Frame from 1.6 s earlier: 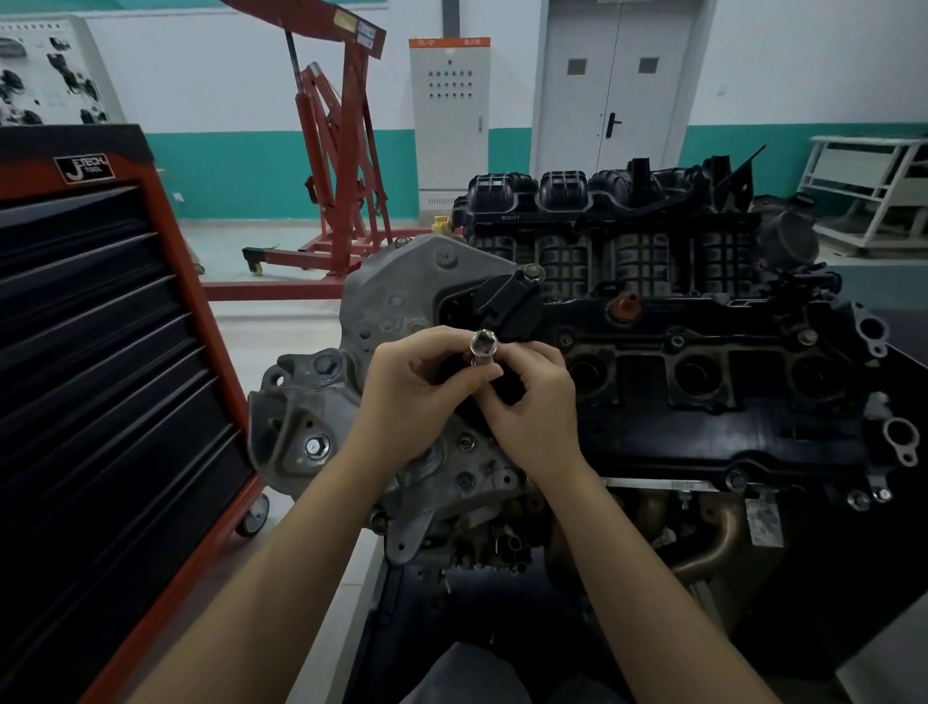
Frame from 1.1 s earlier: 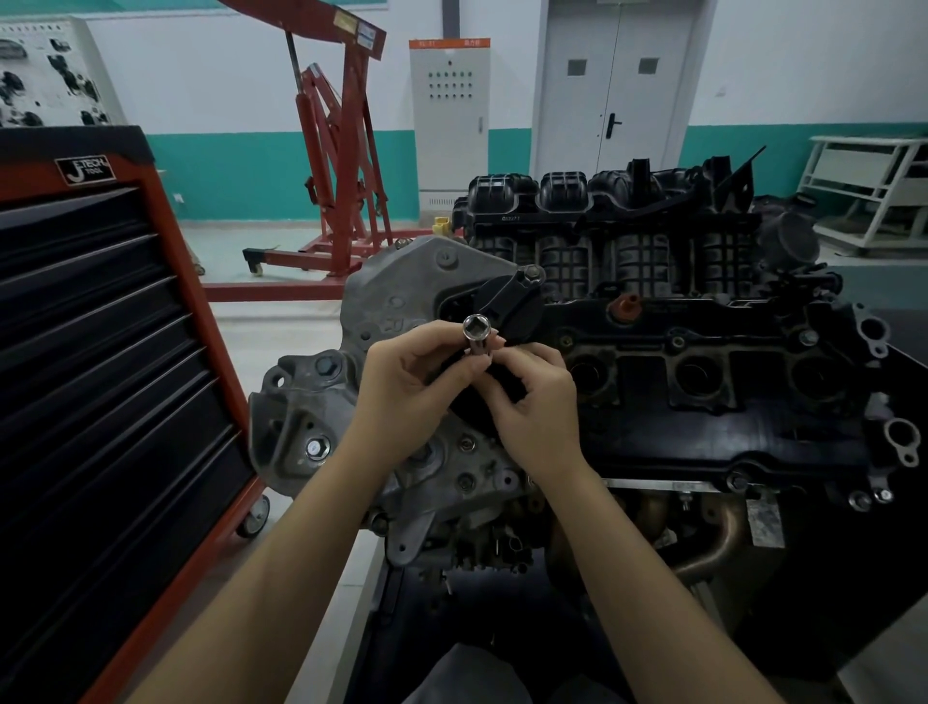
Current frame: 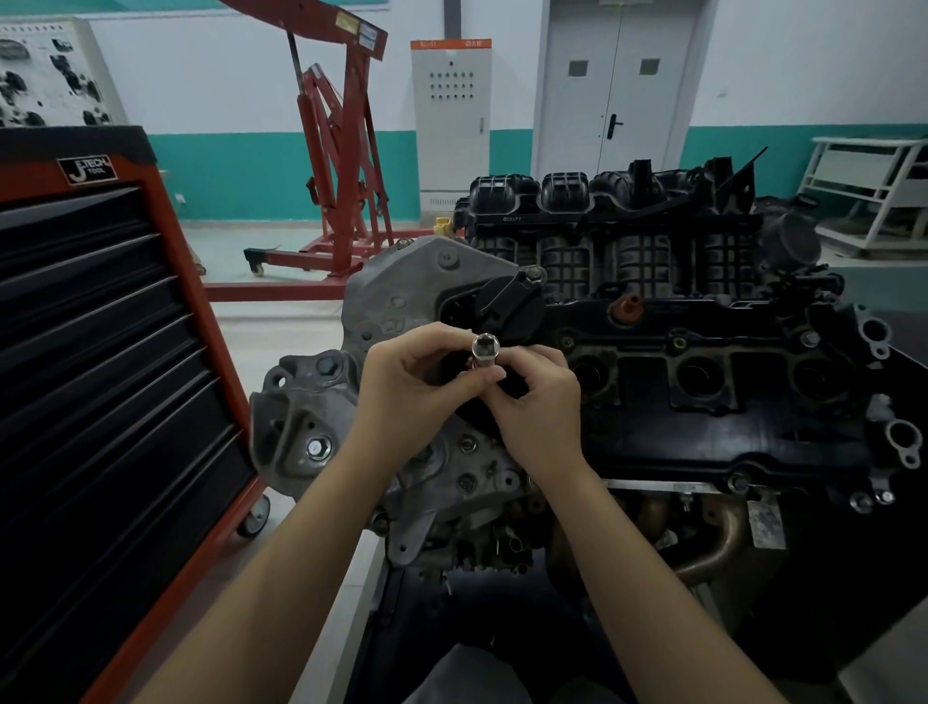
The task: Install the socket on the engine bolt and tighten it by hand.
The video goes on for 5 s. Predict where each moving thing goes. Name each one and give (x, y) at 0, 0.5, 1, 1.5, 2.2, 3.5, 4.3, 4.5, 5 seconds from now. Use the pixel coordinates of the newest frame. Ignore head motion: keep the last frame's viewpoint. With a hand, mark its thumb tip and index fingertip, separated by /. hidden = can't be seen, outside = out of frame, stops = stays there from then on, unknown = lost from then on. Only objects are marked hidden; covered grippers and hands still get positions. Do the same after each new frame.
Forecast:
chrome socket with extension bar: (484, 351) (478, 349) (473, 336) (484, 340) (478, 343) (477, 342) (476, 340) (486, 350) (480, 351)

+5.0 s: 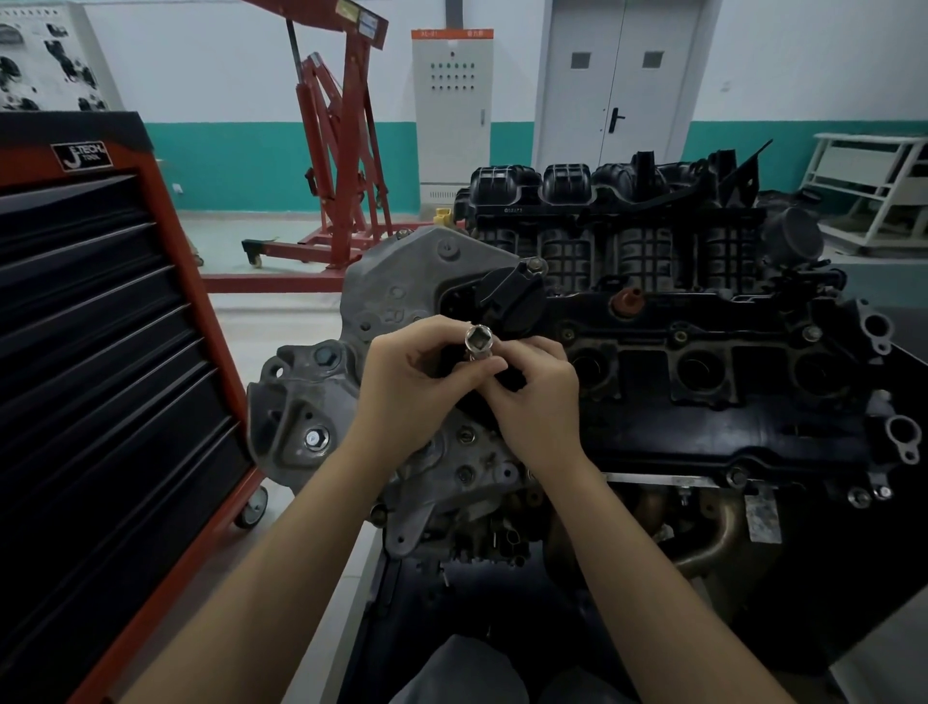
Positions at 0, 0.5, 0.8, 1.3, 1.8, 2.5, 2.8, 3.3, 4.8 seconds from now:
left hand: (495, 362)/(494, 344) (487, 352)/(498, 323) (494, 361)/(498, 338) (494, 361)/(498, 332) (488, 356)/(497, 324) (498, 367)/(503, 338) (502, 368)/(503, 343) (494, 361)/(504, 337) (507, 368)/(505, 334)

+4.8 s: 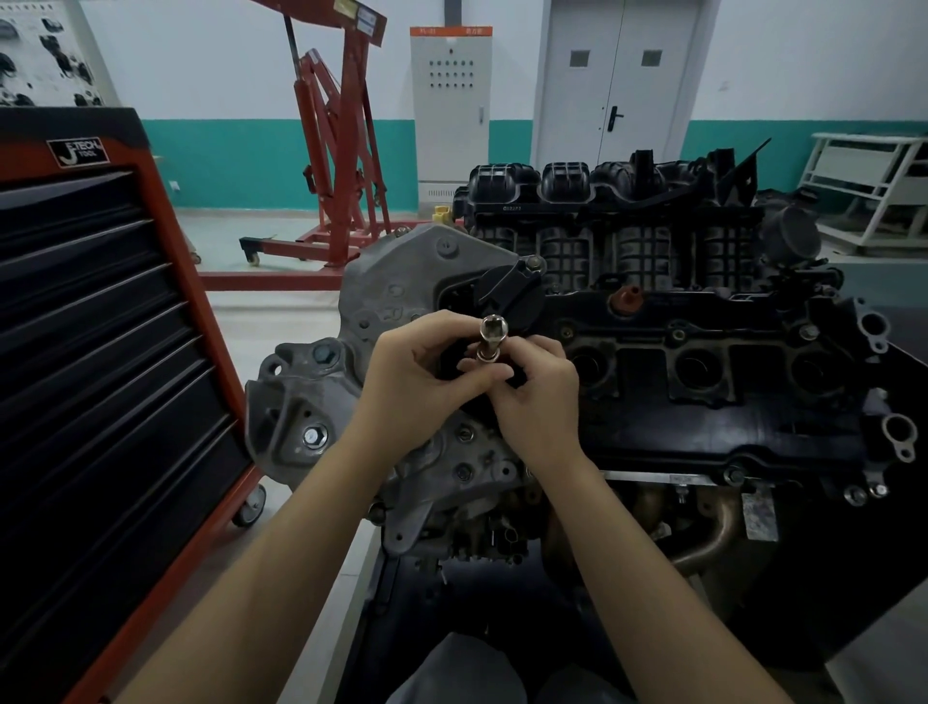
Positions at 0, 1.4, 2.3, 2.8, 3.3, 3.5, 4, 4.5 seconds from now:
left hand: (505, 366)/(503, 331) (496, 362)/(499, 341) (491, 353)/(502, 322) (496, 358)/(502, 332) (499, 364)/(500, 337) (492, 357)/(498, 337) (486, 355)/(500, 328) (499, 359)/(502, 333)

